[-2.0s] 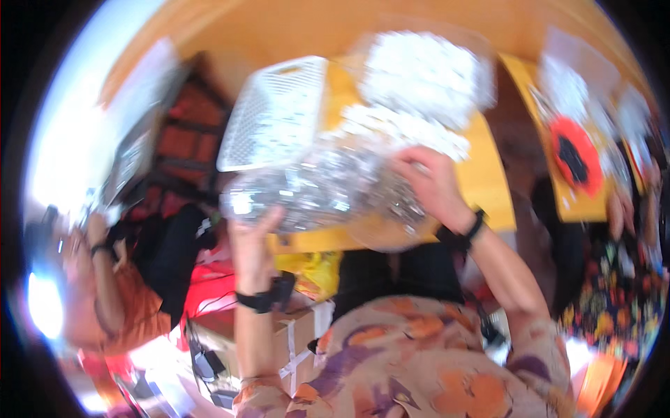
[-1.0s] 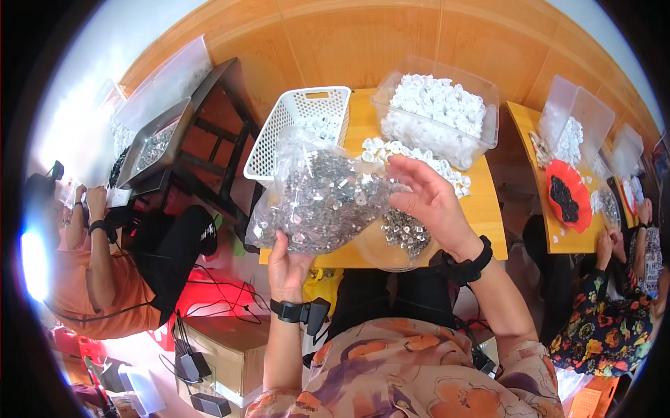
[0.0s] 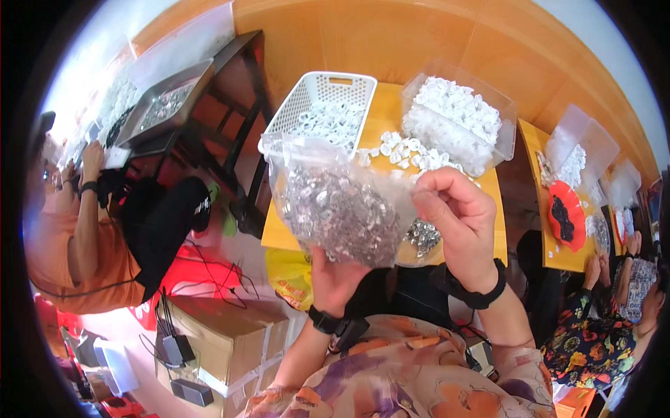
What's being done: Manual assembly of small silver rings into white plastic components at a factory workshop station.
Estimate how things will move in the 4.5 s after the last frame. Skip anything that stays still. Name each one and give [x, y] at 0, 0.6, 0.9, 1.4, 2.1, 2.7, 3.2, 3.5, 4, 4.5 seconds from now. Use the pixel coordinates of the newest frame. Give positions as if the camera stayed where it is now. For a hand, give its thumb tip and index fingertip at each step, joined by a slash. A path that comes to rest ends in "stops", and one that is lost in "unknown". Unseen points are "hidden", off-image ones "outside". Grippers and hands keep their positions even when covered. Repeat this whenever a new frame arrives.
clear bag of silver rings: [337, 209] [351, 274] [353, 279] [387, 294] [392, 311] [520, 67] [492, 99] [493, 101] [487, 106] [490, 107]
left hand: [309, 240]/[345, 214] [335, 284]/[334, 224] [337, 299]/[331, 228] [398, 328]/[385, 272] [386, 299]/[374, 310] outside [518, 73]/[498, 71] [513, 68]/[500, 53] [480, 92]/[485, 78] [477, 101]/[488, 85]
right hand: [417, 201]/[416, 198] [394, 298]/[393, 293] [403, 293]/[399, 292] [381, 298]/[377, 293] [448, 263]/[442, 261] [471, 239]/[472, 240] [466, 243]/[472, 243] stops

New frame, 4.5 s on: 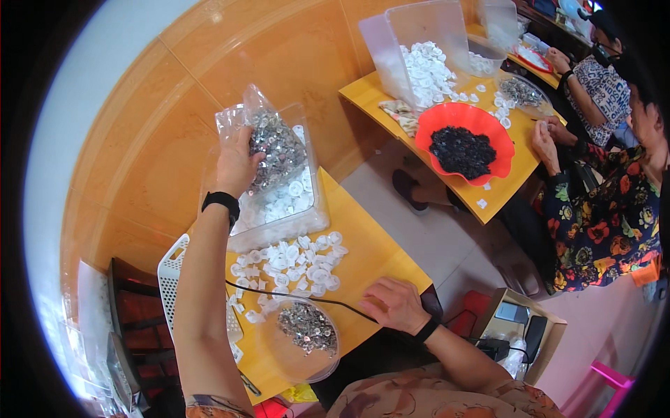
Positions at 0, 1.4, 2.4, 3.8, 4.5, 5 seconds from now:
clear bag of silver rings: [272, 149] [258, 164] stops
yellow plastic bag of metal parts: [298, 394] [298, 394] [316, 394] [308, 397] outside outside
left hand: [260, 155]/[252, 130] [306, 409]/[302, 403] [326, 414]/[314, 411] [302, 415]/[303, 407] outside outside
right hand: [364, 304]/[372, 296] [378, 279]/[381, 277] [383, 272]/[387, 270] [373, 282]/[378, 281] [371, 282]/[374, 278] [377, 274]/[381, 269]

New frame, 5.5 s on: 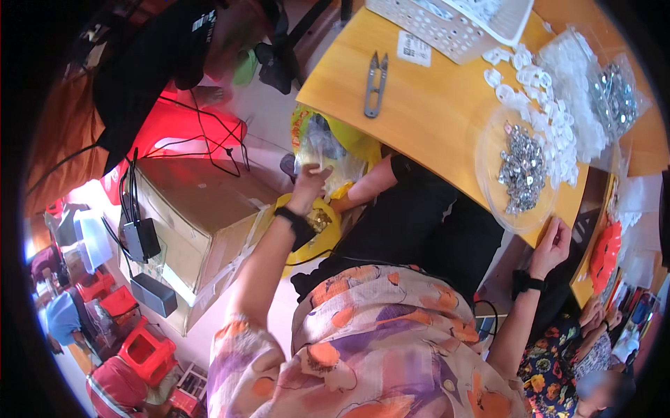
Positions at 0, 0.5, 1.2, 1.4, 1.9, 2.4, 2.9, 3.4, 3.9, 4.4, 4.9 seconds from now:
clear bag of black parts: [322, 152] [334, 151] [330, 145] [334, 155] [326, 146] [305, 147] [326, 151] [277, 150] hidden hidden hidden
left hand: [329, 169]/[318, 167] [326, 169]/[325, 172] [310, 114]/[316, 115] [316, 142]/[321, 142] [313, 123]/[317, 131] [282, 167]/[287, 167] [305, 156]/[302, 146] [342, 144]/[344, 133] [381, 129]/[384, 122] [407, 121]/[410, 118] [395, 119]/[398, 119]
right hand: [556, 220]/[554, 221] [560, 222]/[557, 224] [557, 221]/[553, 223] [556, 223]/[553, 225] [555, 223]/[552, 224] [555, 221]/[553, 221] [553, 220]/[552, 221] [552, 222]/[550, 224] [550, 228]/[548, 231] [549, 234]/[547, 236] [548, 234]/[546, 236]

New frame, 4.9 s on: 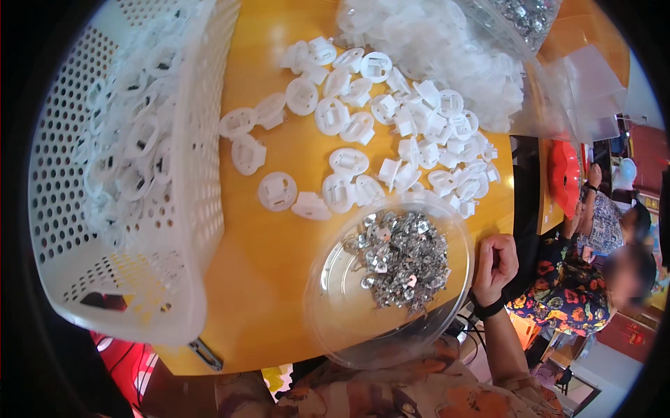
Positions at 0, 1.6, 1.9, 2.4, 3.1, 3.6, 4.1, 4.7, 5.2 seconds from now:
handful of small black parts: hidden outside [374, 329] [364, 300] [359, 305] [335, 268] [367, 323] [378, 318] [378, 318]
clear round plastic bowl: [389, 278] [389, 278] [389, 278] [389, 278] [389, 278] [366, 243] [374, 274] [376, 261] [376, 261]
left hand: [260, 190]/[264, 185] outside [386, 279]/[376, 290] [364, 279]/[353, 261] [373, 279]/[362, 243] [283, 274]/[275, 260] [326, 332]/[325, 329] [311, 336]/[311, 330] [337, 327]/[306, 313]
right hand: [487, 243]/[486, 247] [476, 236]/[479, 238] [474, 237]/[477, 239] [475, 238]/[478, 239] [475, 237]/[476, 239] [480, 225]/[480, 228] [477, 225]/[475, 226] [476, 229]/[475, 229] [423, 246]/[418, 229]

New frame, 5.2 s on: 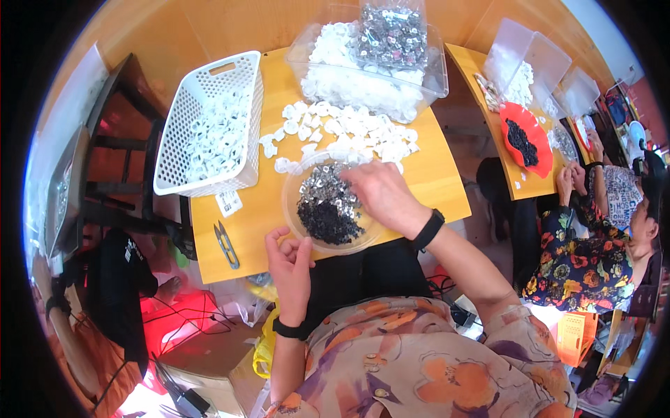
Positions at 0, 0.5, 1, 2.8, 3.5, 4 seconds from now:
round white plastic component: hidden [392, 168] [401, 163] [352, 209] [303, 211] [312, 212]
left hand: [307, 239]/[291, 231] [294, 239]/[284, 229] [261, 234]/[250, 226] [352, 225]/[345, 209] [286, 217]/[301, 203] [295, 217]/[307, 202]
right hand: [357, 188]/[349, 177] [401, 163]/[402, 158] [408, 165]/[408, 153] [366, 202]/[358, 204] [383, 181]/[383, 180] [359, 185]/[352, 183]

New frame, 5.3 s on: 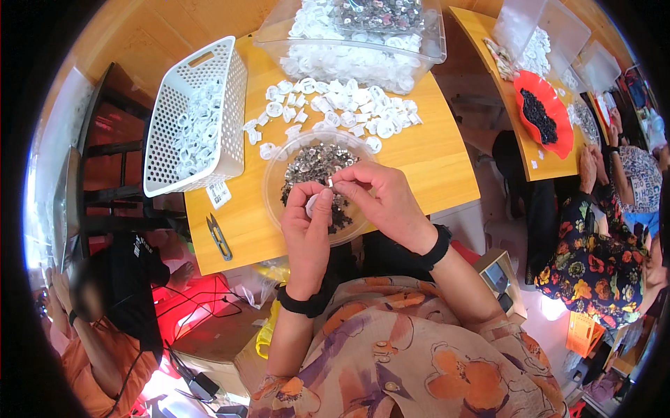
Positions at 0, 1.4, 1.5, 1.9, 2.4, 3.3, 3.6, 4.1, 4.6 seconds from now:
small silver ring: [330, 182] hidden hidden hidden [314, 194] [311, 196] [311, 197] [310, 205] [311, 199]
left hand: [327, 190]/[328, 191] [304, 195]/[327, 175] [302, 193]/[324, 172] [305, 196]/[313, 186] [285, 194]/[304, 181] [301, 202]/[305, 189] [304, 206]/[307, 180] [300, 209]/[305, 189] [302, 201]/[308, 182]
right hand: [341, 187]/[340, 183] [341, 211]/[330, 201] [342, 211]/[328, 198] [347, 229]/[326, 206] [326, 200]/[322, 186] [320, 196]/[319, 196] [323, 194]/[322, 195] [324, 204]/[324, 200] [325, 197]/[323, 196]

